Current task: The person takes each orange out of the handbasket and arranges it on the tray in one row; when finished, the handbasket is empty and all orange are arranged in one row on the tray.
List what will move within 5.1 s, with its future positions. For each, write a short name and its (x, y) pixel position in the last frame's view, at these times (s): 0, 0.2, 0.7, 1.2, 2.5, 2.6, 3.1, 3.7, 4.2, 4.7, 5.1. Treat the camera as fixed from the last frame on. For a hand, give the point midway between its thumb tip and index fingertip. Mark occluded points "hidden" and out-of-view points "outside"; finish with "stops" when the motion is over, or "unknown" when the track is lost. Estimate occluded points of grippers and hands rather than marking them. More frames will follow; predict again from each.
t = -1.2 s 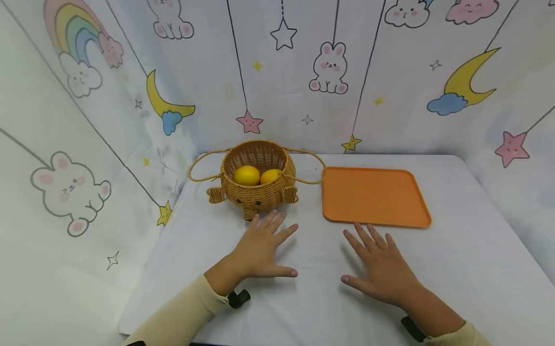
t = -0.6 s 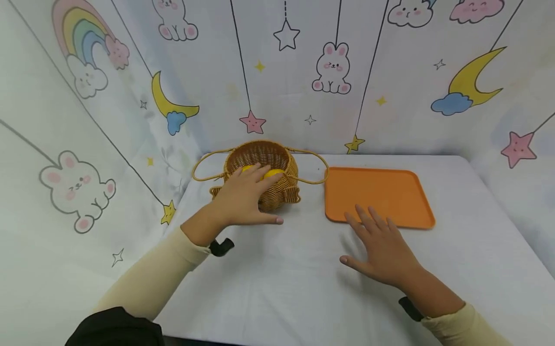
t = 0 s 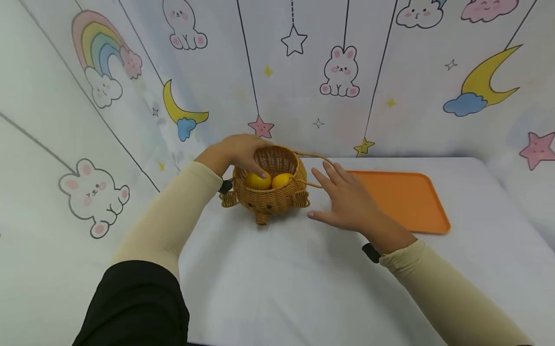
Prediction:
yellow-orange citrus fruit: (258, 180) (258, 180) (260, 179) (264, 179) (265, 170) (264, 170) (265, 159) (321, 168) (371, 191) (378, 199) (377, 198)
left hand: (272, 162) (274, 168) (272, 177) (272, 179) (268, 173) (268, 171) (268, 161) (321, 170) (370, 194) (374, 199) (374, 200)
right hand: (313, 192) (305, 183) (302, 180) unknown

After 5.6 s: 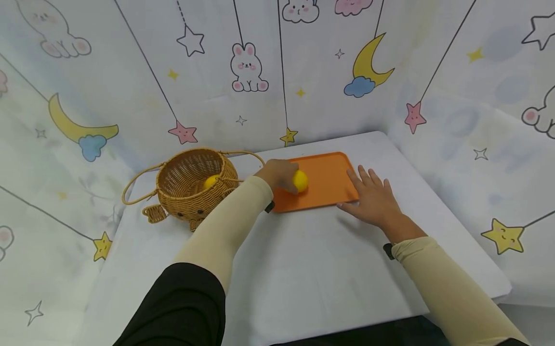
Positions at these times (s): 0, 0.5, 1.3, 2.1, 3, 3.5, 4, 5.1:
yellow-orange citrus fruit: (297, 181) (298, 176) (288, 173) stops
yellow-orange citrus fruit: (212, 182) (212, 182) (212, 182) (212, 182) (212, 182) (214, 179) (212, 179) (247, 147)
left hand: (298, 183) (304, 173) (299, 172) (220, 153) (211, 170) (214, 178) (214, 180) (249, 149)

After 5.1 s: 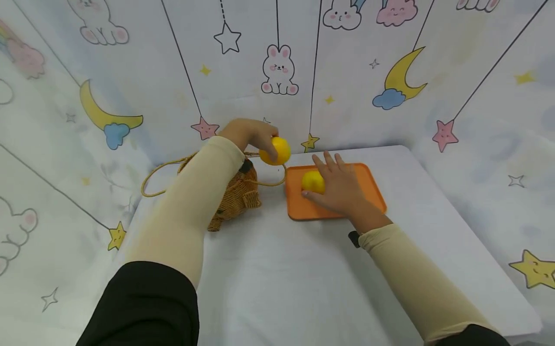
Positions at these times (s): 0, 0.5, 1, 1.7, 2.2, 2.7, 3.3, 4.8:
yellow-orange citrus fruit: (276, 151) (342, 170) (357, 185) (355, 182) (356, 181) (356, 178) (350, 178) (350, 178)
left hand: (277, 153) (339, 171) (359, 184) (358, 185) (360, 184) (359, 182) (358, 177) (279, 252)
right hand: (310, 174) (366, 179) (374, 189) unknown

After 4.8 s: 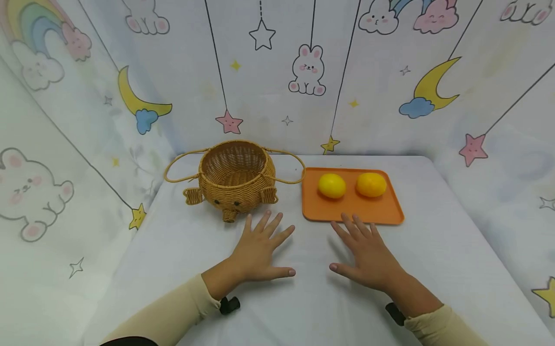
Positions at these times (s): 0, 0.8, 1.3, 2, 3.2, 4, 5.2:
yellow-orange citrus fruit: (331, 185) (331, 185) (331, 185) (331, 185) (337, 189) (318, 158) (238, 155)
left hand: (296, 250) (300, 255) (308, 250) (340, 214) (338, 188) (319, 159) (240, 155)

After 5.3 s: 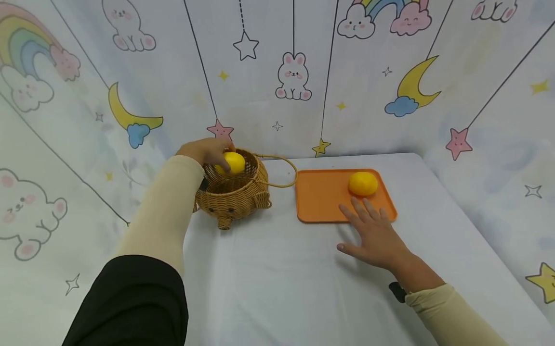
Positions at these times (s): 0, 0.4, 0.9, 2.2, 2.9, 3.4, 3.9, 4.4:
yellow-orange citrus fruit: (232, 162) (229, 176) (232, 183) hidden (226, 190) (219, 191) stops
left hand: (233, 164) (232, 174) (234, 180) unknown

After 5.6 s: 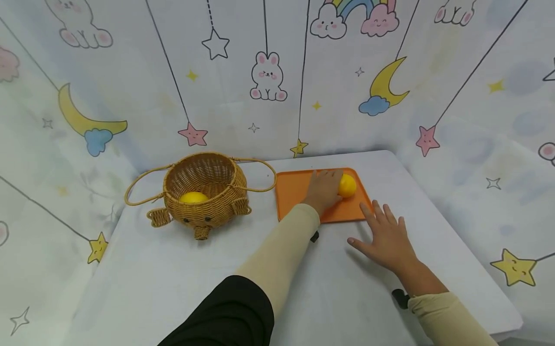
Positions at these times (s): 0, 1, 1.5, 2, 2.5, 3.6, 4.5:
yellow-orange citrus fruit: (345, 185) (340, 180) (307, 155) (251, 144) (218, 155) (223, 183) (224, 188)
left hand: (344, 186) (339, 181) (307, 157) (251, 146) (218, 156) (225, 186) (227, 186)

